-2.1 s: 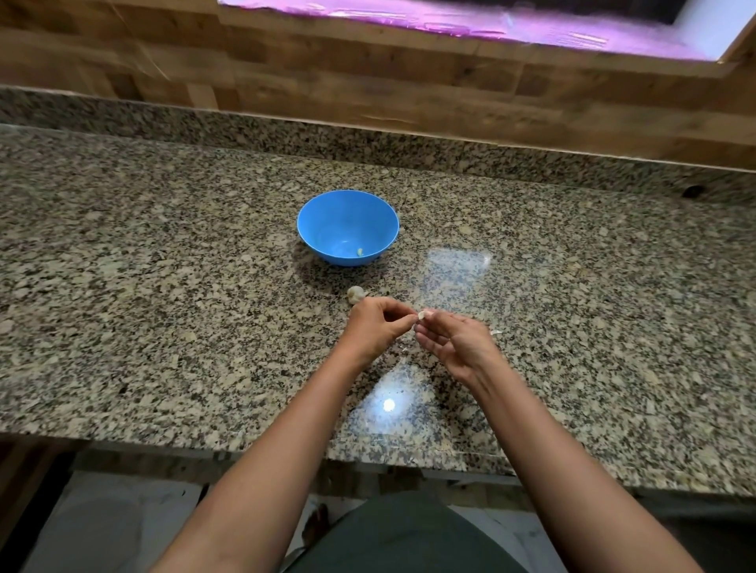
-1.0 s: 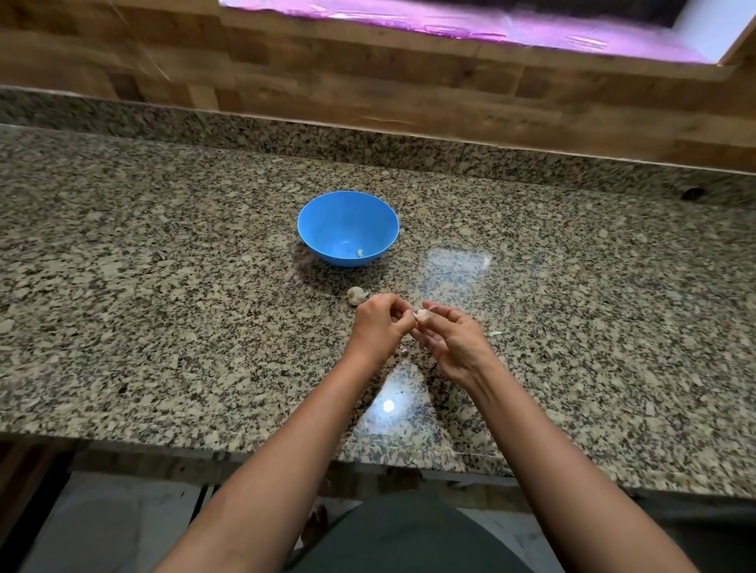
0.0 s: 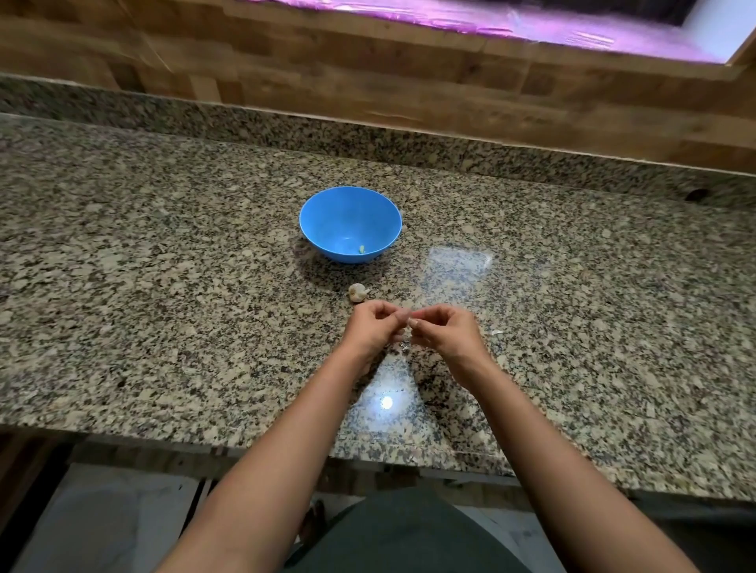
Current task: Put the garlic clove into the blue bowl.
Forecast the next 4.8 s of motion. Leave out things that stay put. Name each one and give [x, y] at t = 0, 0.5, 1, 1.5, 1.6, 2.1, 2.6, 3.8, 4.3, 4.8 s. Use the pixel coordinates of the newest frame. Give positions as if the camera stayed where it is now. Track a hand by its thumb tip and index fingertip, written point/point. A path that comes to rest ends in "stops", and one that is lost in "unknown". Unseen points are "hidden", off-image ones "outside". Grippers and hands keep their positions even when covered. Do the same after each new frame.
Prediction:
garlic clove: [410, 318] [411, 314] [412, 318] [421, 317] [424, 317] [423, 318] [427, 320] [419, 311] stops
right hand: [409, 321]/[408, 318] [416, 319]/[412, 321] [419, 322]/[419, 324] [425, 321]/[423, 321] [428, 320]/[427, 318] [429, 320]/[424, 320] [430, 323]/[424, 316] [417, 319]/[415, 308] [423, 314]/[417, 303] [423, 322]/[428, 307]

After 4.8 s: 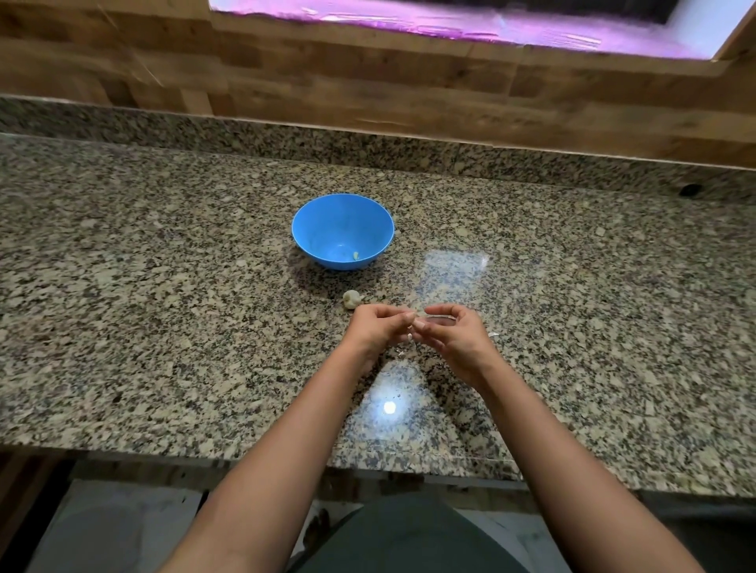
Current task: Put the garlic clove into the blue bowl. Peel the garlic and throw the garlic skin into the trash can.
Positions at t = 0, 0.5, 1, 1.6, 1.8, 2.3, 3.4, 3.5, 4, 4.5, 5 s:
garlic clove: [416, 317] [426, 300] [422, 298] [422, 298] [422, 298] [422, 298] [422, 298] hidden hidden hidden hidden
garlic skin scraps: [405, 339] [405, 339] [405, 339] [439, 336] [487, 341] [510, 354] [389, 399] [326, 427] outside outside outside
left hand: [413, 320]/[413, 318] [400, 301]/[400, 294] [382, 311]/[385, 299] [426, 360]/[400, 307] [460, 363]/[444, 316] [491, 350]/[501, 331] [355, 396]/[336, 394] [291, 428]/[264, 437] outside outside outside
right hand: [417, 326]/[423, 311] [425, 302]/[425, 300] [393, 331]/[397, 310] [442, 333]/[437, 325] [489, 343]/[485, 333] [512, 358]/[508, 347] [392, 400]/[386, 397] [332, 426]/[324, 425] outside outside outside

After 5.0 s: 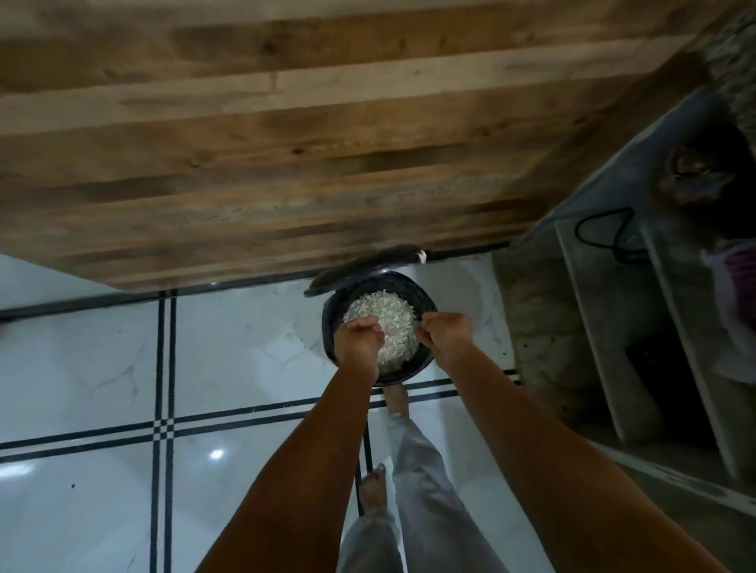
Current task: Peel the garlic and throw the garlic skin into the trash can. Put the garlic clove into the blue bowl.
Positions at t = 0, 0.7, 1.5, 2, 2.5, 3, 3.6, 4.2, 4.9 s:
left hand: [374, 336]/[383, 326] [532, 338]/[541, 344] unknown
right hand: [423, 328]/[423, 318] [609, 376]/[599, 363] unknown

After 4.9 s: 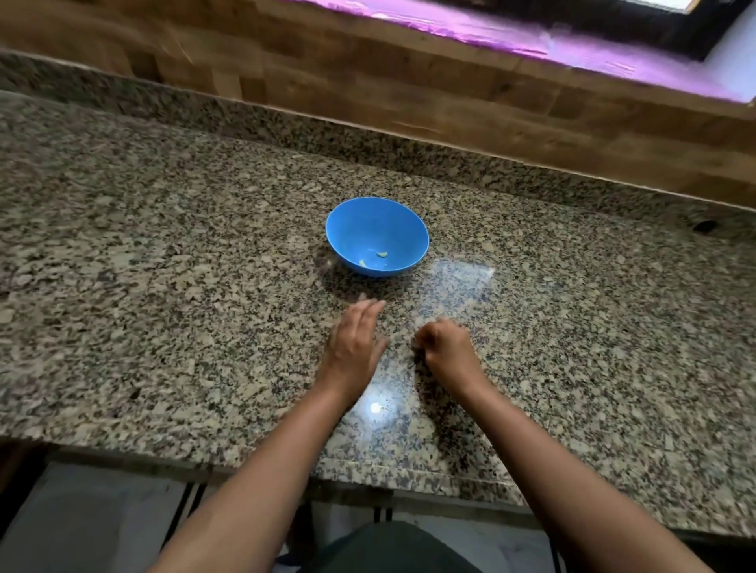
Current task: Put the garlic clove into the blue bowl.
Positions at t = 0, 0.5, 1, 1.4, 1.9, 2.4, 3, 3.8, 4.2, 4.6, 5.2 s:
garlic clove: [417, 345] [414, 341] [424, 332] [431, 331] [427, 341] [431, 329] [434, 338] [422, 332] [423, 334] [431, 334] [421, 335]
left hand: [385, 335]/[379, 299] [407, 360]/[400, 331] [418, 331]/[418, 331] [429, 327]/[424, 328] [424, 334]/[423, 339] [429, 337]/[429, 344] [425, 349]/[416, 348] [414, 330]/[416, 331] [419, 327]/[421, 331] [414, 330]/[415, 335] [421, 327]/[419, 333]
right hand: [428, 343]/[419, 345] [410, 348]/[418, 346] [425, 338]/[421, 334] [429, 338]/[426, 330] [427, 344]/[424, 340] [432, 333]/[428, 328] [434, 341]/[430, 336] [422, 338]/[419, 329] [424, 340]/[418, 333] [436, 334]/[431, 318] [424, 338]/[419, 334]

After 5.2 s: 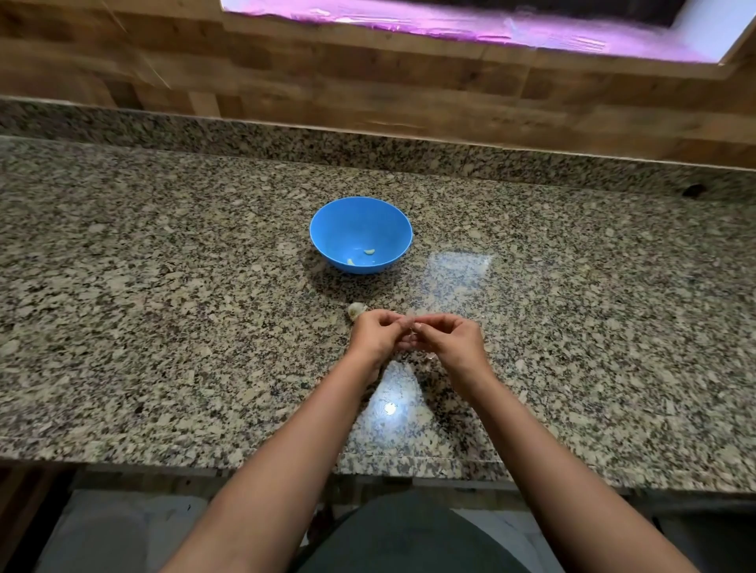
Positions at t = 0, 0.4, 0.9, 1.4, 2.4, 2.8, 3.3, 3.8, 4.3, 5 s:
garlic clove: [412, 325] [416, 323] [418, 314] [425, 315] [420, 321] [424, 323] [423, 320] [427, 319] [425, 319] [433, 316]
left hand: [412, 318]/[410, 324] [407, 313]/[409, 319] [417, 308]/[420, 319] [420, 306]/[416, 313] [416, 317]/[417, 312] [418, 321]/[420, 317] [422, 318]/[420, 317] [426, 317]/[423, 317] [421, 313]/[423, 315] [430, 316]/[428, 312]
right hand: [415, 327]/[409, 323] [417, 321]/[414, 319] [422, 319]/[421, 317] [421, 316]/[418, 307] [422, 327]/[419, 325] [420, 329]/[417, 329] [422, 322]/[419, 318] [430, 319]/[426, 313] [423, 325]/[420, 316] [431, 320]/[427, 312]

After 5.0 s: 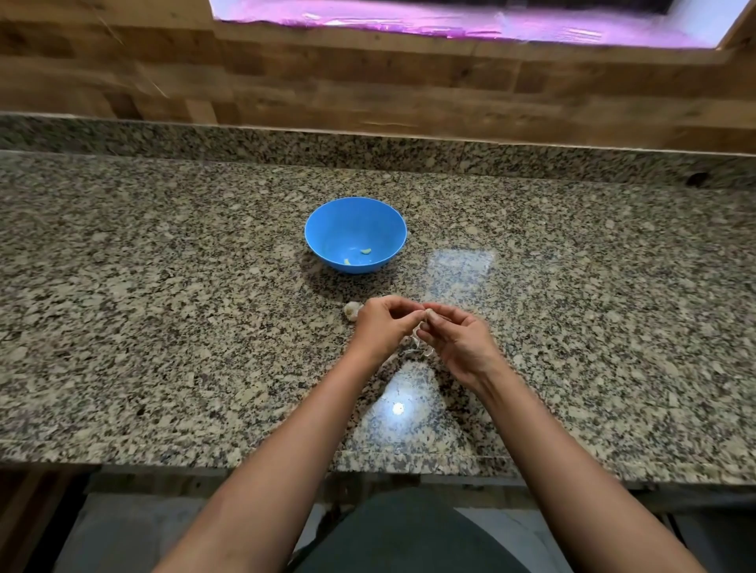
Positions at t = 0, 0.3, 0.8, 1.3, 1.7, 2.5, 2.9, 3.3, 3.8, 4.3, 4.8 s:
left hand: [424, 313]/[423, 309] [425, 315]/[424, 312] [426, 314]/[424, 313] [424, 314]/[423, 315] [424, 311]/[421, 315] [423, 312]/[423, 311] [427, 312]/[423, 313] [426, 313]/[422, 310] [427, 308]/[425, 308] [425, 305]/[429, 305] [424, 296]/[424, 300]
right hand: [425, 316]/[421, 309] [425, 317]/[423, 310] [424, 319]/[418, 307] [426, 320]/[420, 304] [422, 321]/[423, 312] [425, 322]/[420, 311] [428, 317]/[423, 309] [427, 319]/[423, 308] [425, 312]/[422, 301] [427, 310]/[425, 297] [430, 303]/[431, 296]

